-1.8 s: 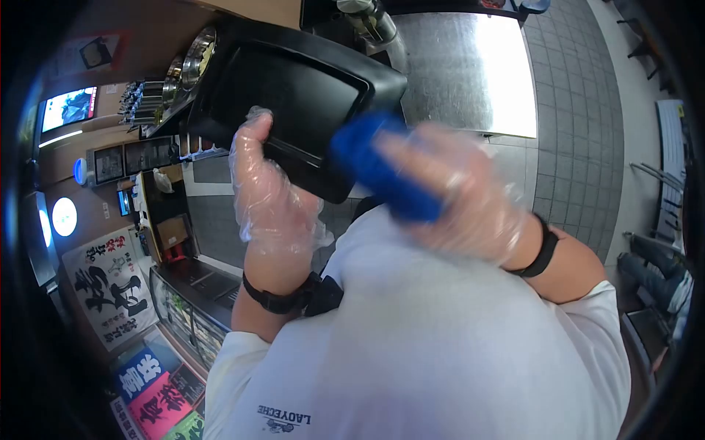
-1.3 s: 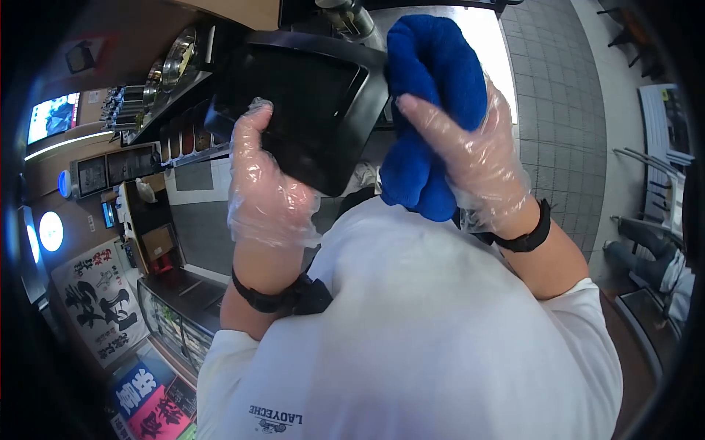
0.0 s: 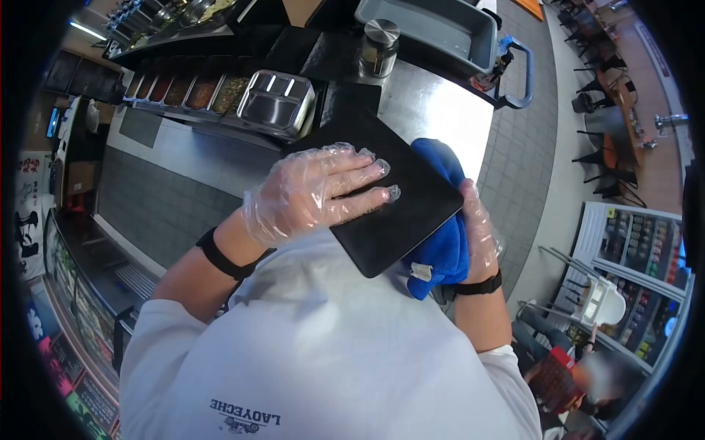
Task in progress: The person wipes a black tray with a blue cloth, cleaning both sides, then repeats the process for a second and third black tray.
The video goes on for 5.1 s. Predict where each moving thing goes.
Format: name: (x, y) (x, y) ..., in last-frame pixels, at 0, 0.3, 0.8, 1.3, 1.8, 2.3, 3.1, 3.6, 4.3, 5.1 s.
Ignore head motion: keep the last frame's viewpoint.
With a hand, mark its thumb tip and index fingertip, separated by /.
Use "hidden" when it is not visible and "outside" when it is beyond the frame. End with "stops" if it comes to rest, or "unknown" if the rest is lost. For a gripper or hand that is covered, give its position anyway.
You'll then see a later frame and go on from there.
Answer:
blue cloth: (441, 225) (406, 187) (308, 89) (362, 135) (389, 204) (435, 226) (458, 248) (443, 246) (398, 199) (364, 166)
black rectangular tray: (374, 192) (336, 124) (291, 51) (292, 52) (302, 53) (299, 45) stops
black rectangular tray: (350, 99) (350, 99) (350, 99) (350, 99) (350, 99) (350, 99) (350, 99) (350, 99) (351, 122) (339, 118)
left hand: (354, 195)/(382, 189) (307, 122)/(341, 107) (271, 79)/(285, 78) (273, 61)/(274, 53) (275, 63)/(274, 49) (322, 69)/(329, 50) (309, 129)/(301, 110) (328, 147)/(308, 122) (331, 144)/(321, 128) (327, 137)/(328, 138)
right hand: (467, 180)/(416, 157) (386, 171)/(385, 113) (296, 61)/(326, 51) (356, 116)/(388, 117) (389, 185)/(418, 188) (438, 209)/(455, 205) (462, 236)/(465, 227) (442, 233)/(449, 222) (394, 179)/(412, 171) (358, 151)/(378, 141)

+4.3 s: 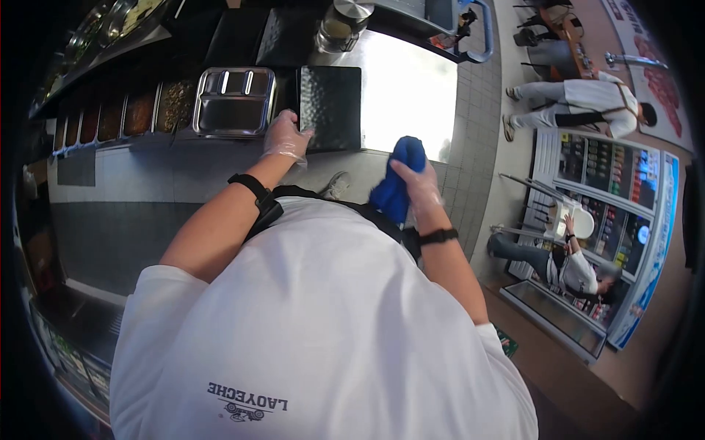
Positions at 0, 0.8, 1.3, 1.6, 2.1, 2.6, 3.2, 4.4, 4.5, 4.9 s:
blue cloth: (399, 179) (358, 153) (401, 202) (410, 258) (417, 276) (461, 282) (375, 260) (360, 198) (413, 178) (407, 185)
black rectangular tray: (331, 108) (325, 109) (349, 131) (376, 165) (438, 226) (438, 222) (386, 195) (335, 210) (358, 205) (399, 200)
left hand: (309, 132)/(292, 117) (309, 129)/(307, 128) (317, 143)/(326, 121) (339, 175)/(353, 152) (408, 230)/(411, 207) (416, 233)/(397, 211) (347, 219)/(328, 208) (304, 211)/(296, 178) (332, 206)/(317, 173) (365, 199)/(351, 178)
right hand: (393, 162)/(404, 148) (351, 140)/(364, 124) (398, 190)/(410, 176) (412, 247)/(424, 238) (433, 269)/(423, 262) (463, 289)/(473, 257) (365, 288)/(385, 256) (367, 229)/(372, 187) (401, 209)/(420, 169) (411, 214)/(418, 175)

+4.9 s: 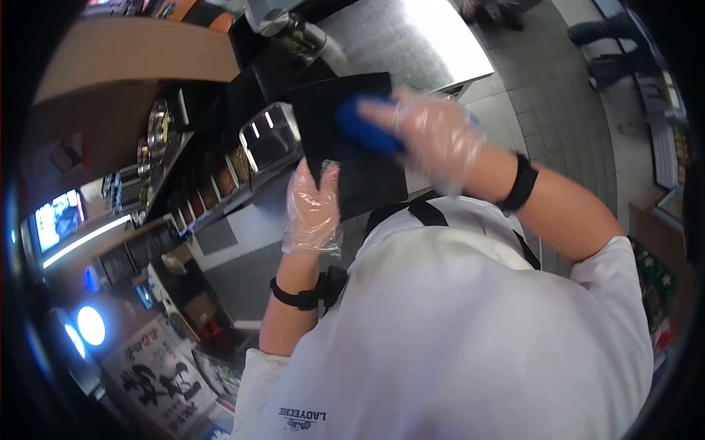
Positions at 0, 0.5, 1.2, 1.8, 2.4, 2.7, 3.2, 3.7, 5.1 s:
blue cloth: (369, 124) (313, 158) (269, 283) (261, 233) (342, 218) (437, 187) (414, 191) (330, 276) (327, 272)
black rectangular tray: (350, 145) (309, 198) (239, 262) (260, 250) (285, 203) (348, 182) (323, 182) (255, 230) (302, 232)
left hand: (330, 162)/(318, 150) (294, 216)/(293, 210) (239, 279)/(241, 275) (256, 264)/(257, 256) (280, 226)/(279, 219) (352, 209)/(341, 188) (325, 213)/(311, 199) (287, 263)/(270, 247) (279, 253)/(271, 241)
right hand: (406, 149)/(368, 108) (347, 175)/(307, 145) (295, 289)/(266, 279) (281, 245)/(250, 220) (358, 234)/(331, 195) (413, 194)/(415, 129) (432, 214)/(409, 167) (330, 299)/(299, 251) (338, 286)/(320, 260)

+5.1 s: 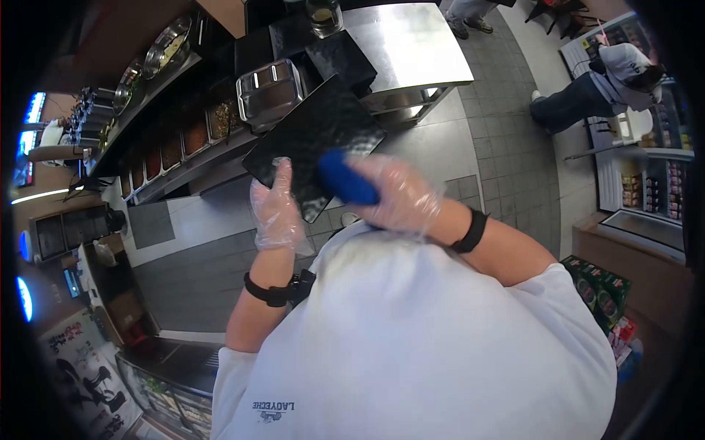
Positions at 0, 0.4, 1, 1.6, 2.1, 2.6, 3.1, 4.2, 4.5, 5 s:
blue cloth: (347, 178) (388, 96) (377, 110) (374, 57) (292, 120) (264, 132) (343, 64) (399, 31) (345, 49) (224, 87)
black rectangular tray: (315, 146) (331, 99) (371, 69) (317, 67) (239, 97) (231, 112) (283, 95) (350, 75) (298, 74) (221, 155)
left hand: (286, 162)/(270, 158) (308, 107)/(293, 129) (349, 67)/(328, 76) (291, 92)/(283, 80) (229, 140)/(239, 120) (214, 154)/(229, 107) (278, 134)/(276, 100) (368, 108)/(353, 88) (309, 98)/(285, 81) (236, 181)/(221, 156)
right hand: (354, 200)/(345, 161) (392, 122)/(388, 82) (405, 140)/(376, 102) (361, 56)/(357, 45) (266, 81)/(263, 84) (230, 101)/(249, 71) (335, 39)/(343, 45) (417, 65)/(404, 14) (366, 89)/(348, 31) (255, 111)/(219, 62)

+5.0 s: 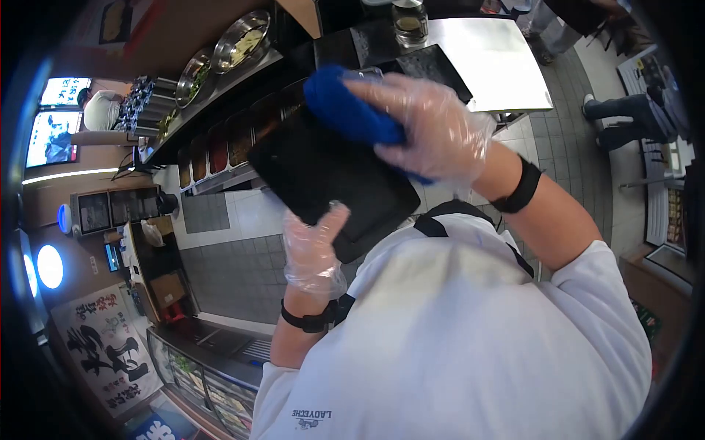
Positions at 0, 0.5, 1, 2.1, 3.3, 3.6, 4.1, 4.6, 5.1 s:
blue cloth: (350, 108) (316, 152) (402, 136) (533, 122) (429, 265) (407, 290) (442, 262) (541, 162) (553, 93)
black rectangular tray: (333, 178) (303, 210) (363, 194) (491, 86) (336, 267) (320, 284) (354, 264) (465, 189) (500, 124)
left hand: (349, 210)/(331, 179) (313, 231)/(301, 208) (377, 219)/(365, 194) (508, 134)/(502, 112) (377, 294)/(383, 270) (368, 313)/(367, 294) (376, 304)/(377, 285) (393, 198)/(384, 171) (461, 130)/(448, 116)
right hand: (383, 140)/(348, 78) (349, 186)/(315, 137) (423, 168)/(400, 112) (539, 158)/(542, 104) (407, 248)/(406, 243) (383, 278)/(383, 272) (418, 251)/(427, 242) (530, 150)/(499, 143) (548, 80)/(526, 85)

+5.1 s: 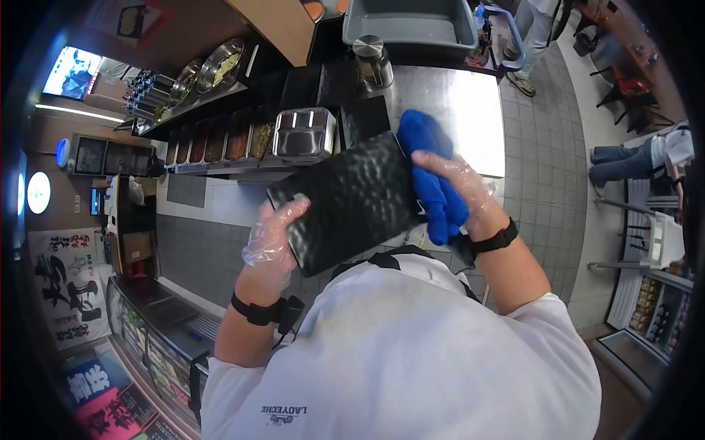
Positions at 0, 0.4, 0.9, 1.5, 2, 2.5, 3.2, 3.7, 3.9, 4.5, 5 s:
blue cloth: (432, 176) (337, 204) (244, 245) (240, 223) (306, 236) (396, 278) (479, 346) (480, 344) (469, 340) (422, 332) (455, 331)
black rectangular tray: (346, 202) (320, 164) (241, 173) (214, 210) (283, 218) (361, 249) (457, 300) (468, 306) (452, 303) (388, 273) (422, 281)
left hand: (304, 203)/(307, 186) (280, 180)/(276, 178) (206, 197)/(214, 190) (196, 218)/(203, 212) (249, 211)/(255, 213) (336, 232)/(330, 221) (450, 269)/(446, 257) (458, 288)/(475, 256) (411, 295)/(451, 261) (358, 264)/(374, 262) (395, 283)/(403, 266)
right hand: (417, 164)/(407, 163) (346, 237)/(337, 183) (263, 274)/(241, 234) (245, 239)/(236, 201) (299, 256)/(312, 222) (379, 295)/(409, 264) (484, 330)/(480, 315) (488, 331)/(485, 320) (475, 324)/(475, 309) (441, 313)/(430, 301) (458, 321)/(476, 309)

